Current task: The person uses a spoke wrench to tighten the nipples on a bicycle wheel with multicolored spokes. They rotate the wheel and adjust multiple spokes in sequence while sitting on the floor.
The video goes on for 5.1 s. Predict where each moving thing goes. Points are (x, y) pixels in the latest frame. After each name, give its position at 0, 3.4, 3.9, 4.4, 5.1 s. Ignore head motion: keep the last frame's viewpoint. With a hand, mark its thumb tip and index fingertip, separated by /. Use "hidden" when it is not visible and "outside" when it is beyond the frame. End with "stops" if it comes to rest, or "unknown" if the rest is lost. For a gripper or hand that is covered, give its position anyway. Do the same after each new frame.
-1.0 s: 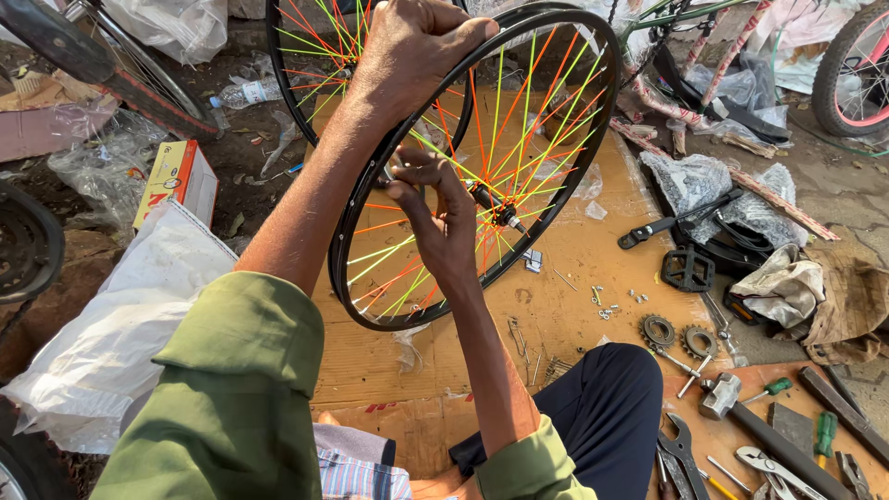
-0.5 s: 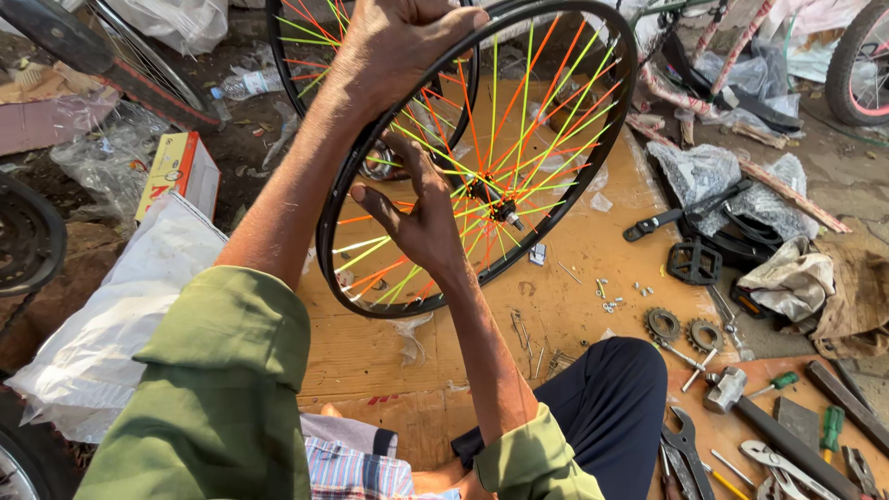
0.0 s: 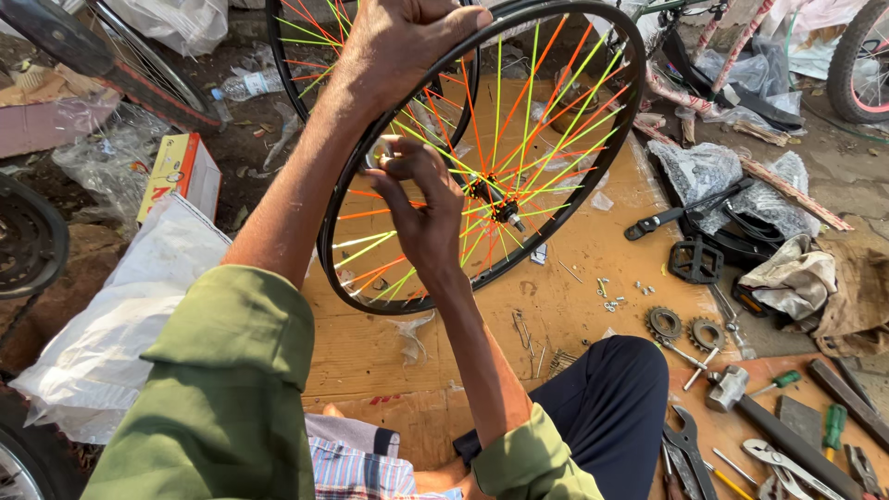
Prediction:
small round metal spoke wrench: (381, 154) (390, 190) stops
right hand: (370, 175)/(383, 161) (382, 210)/(404, 204) (375, 197)/(399, 172) (386, 198)/(406, 200) (376, 211)/(388, 199)

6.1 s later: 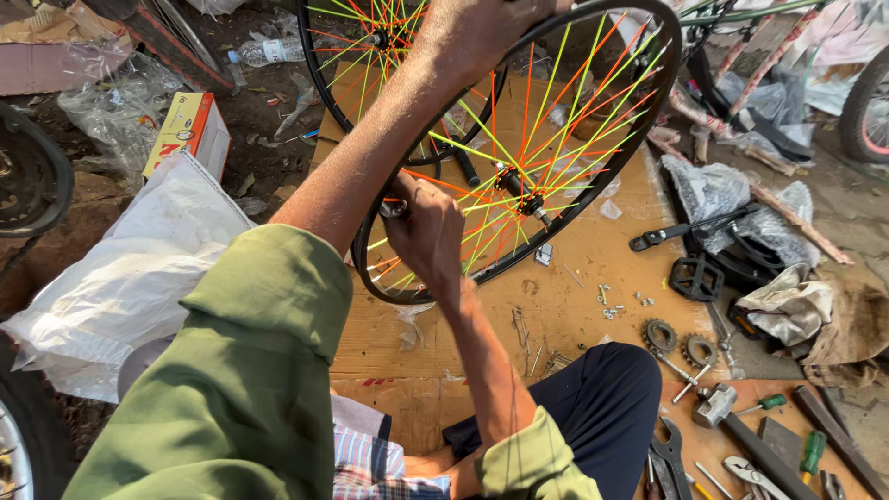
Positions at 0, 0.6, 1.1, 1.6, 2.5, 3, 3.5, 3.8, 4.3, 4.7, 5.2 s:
black bicycle wheel with orange and yellow spokes: (517, 169) (514, 173) (506, 171) (504, 170) stops
small round metal spoke wrench: (392, 207) (453, 111) (432, 118) (426, 108) (424, 107) (420, 108) (424, 106) (420, 109) (419, 114) (430, 101) (431, 136)
left hand: (559, 2)/outside (570, 19)/outside (547, 17)/(548, 8) (530, 11)/(505, 12) (532, 8)/(517, 6) (518, 7)/(506, 12) (521, 9)/(497, 13) (525, 5)/(514, 4) (523, 5)/(512, 9) (528, 5)/(510, 9) outside/(520, 2)
right hand: (394, 204)/(389, 179) (439, 128)/(467, 97) (430, 129)/(442, 109) (417, 126)/(450, 92) (419, 123)/(446, 99) (408, 115)/(425, 93) (406, 116)/(430, 81) (404, 128)/(425, 92) (401, 116)/(412, 91) (423, 110)/(437, 101) (416, 153)/(444, 121)

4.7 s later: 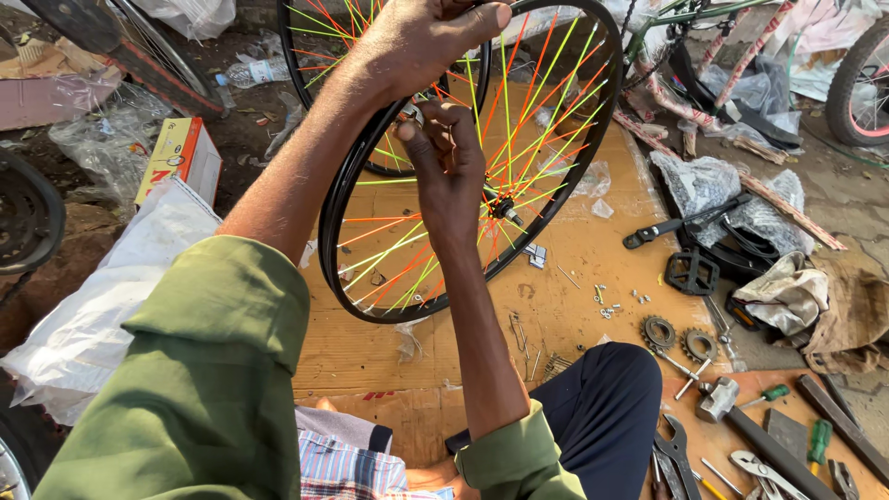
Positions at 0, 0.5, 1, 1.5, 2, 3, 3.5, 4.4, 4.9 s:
small round metal spoke wrench: (411, 115) (414, 149) (394, 149) (397, 150) (395, 147) (400, 146) stops
left hand: (501, 16)/(485, 20) (502, 8)/(494, 13) (515, 8)/(494, 21) (520, 13)/(511, 16) (516, 12)/(488, 23) (530, 14)/(505, 20) (533, 13)/(501, 24) (517, 15)/(508, 12) (509, 6)/(489, 19)
right hand: (404, 124)/(418, 114) (401, 167)/(426, 133) (381, 162)/(396, 132) (382, 173)/(400, 131) (382, 170)/(403, 140) (384, 167)/(405, 135) (394, 149)/(403, 121) (377, 170)/(391, 135) (388, 163)/(410, 149)

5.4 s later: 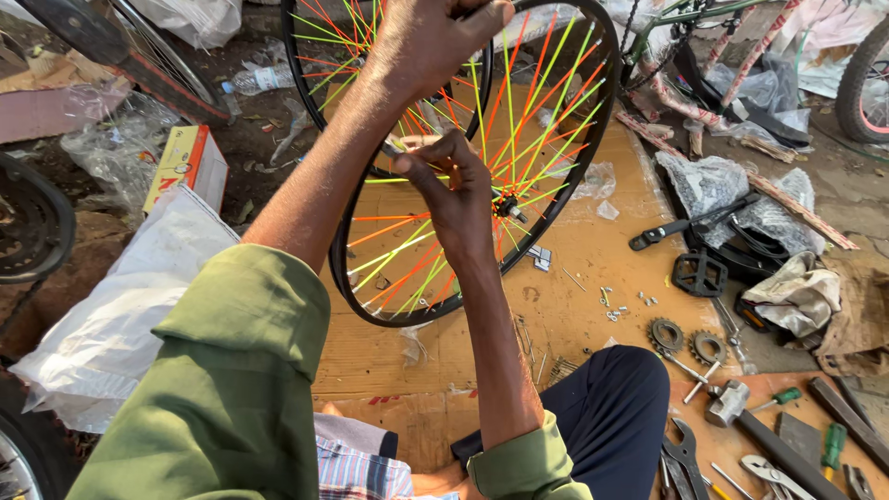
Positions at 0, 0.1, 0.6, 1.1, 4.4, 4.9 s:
small round metal spoke wrench: (399, 149) (399, 149) (401, 155) (415, 148) (382, 186) (438, 134)
left hand: (505, 6)/(470, 27) (506, 7)/(470, 26) (515, 11)/(484, 26) (516, 4)/(488, 11) (496, 10)/(474, 10) (532, 39)/outside
right hand: (395, 159)/(412, 160) (389, 167)/(421, 150) (383, 178)/(389, 139) (406, 157)/(427, 145) (375, 204)/(394, 176) (418, 146)/(420, 107)

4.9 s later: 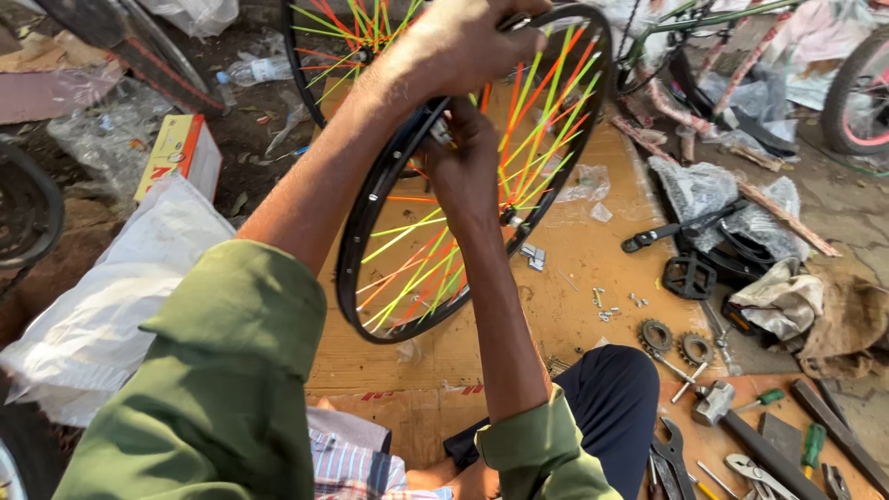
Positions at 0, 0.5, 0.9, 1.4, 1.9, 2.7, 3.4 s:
small round metal spoke wrench: (439, 131) (417, 112) (416, 123) (415, 112) (410, 121) (377, 153) (389, 158)
left hand: (534, 40)/outside (509, 26)/(500, 8) (511, 34)/(489, 27) (503, 33)/(476, 24) (492, 29)/(481, 12) (491, 27)/(479, 9) (509, 31)/(490, 8)
right hand: (418, 142)/(421, 103) (412, 128)/(430, 118) (405, 125)/(422, 104) (395, 124)/(425, 113) (386, 136)/(412, 119) (369, 171)/(385, 154) (379, 160)/(397, 143)

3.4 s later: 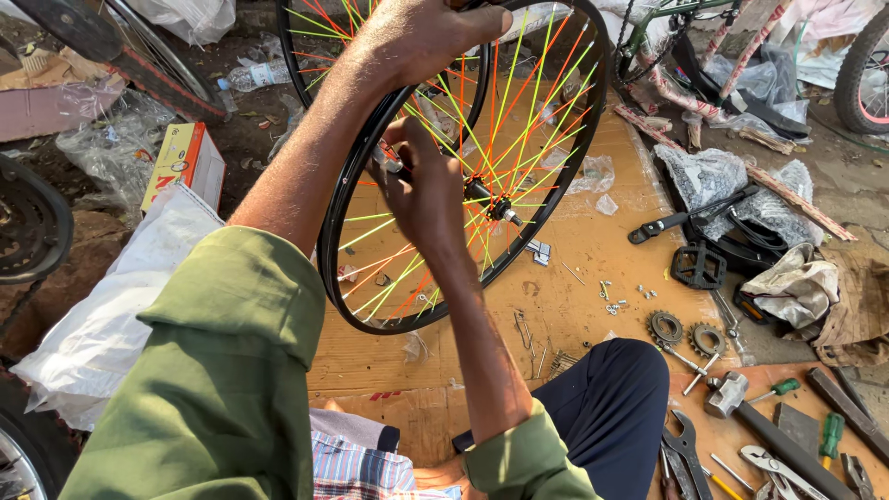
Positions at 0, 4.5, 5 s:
small round metal spoke wrench: (388, 158) (407, 228) (407, 228)
right hand: (378, 161)/(395, 144) (415, 207)/(421, 183) (417, 162)/(415, 148)

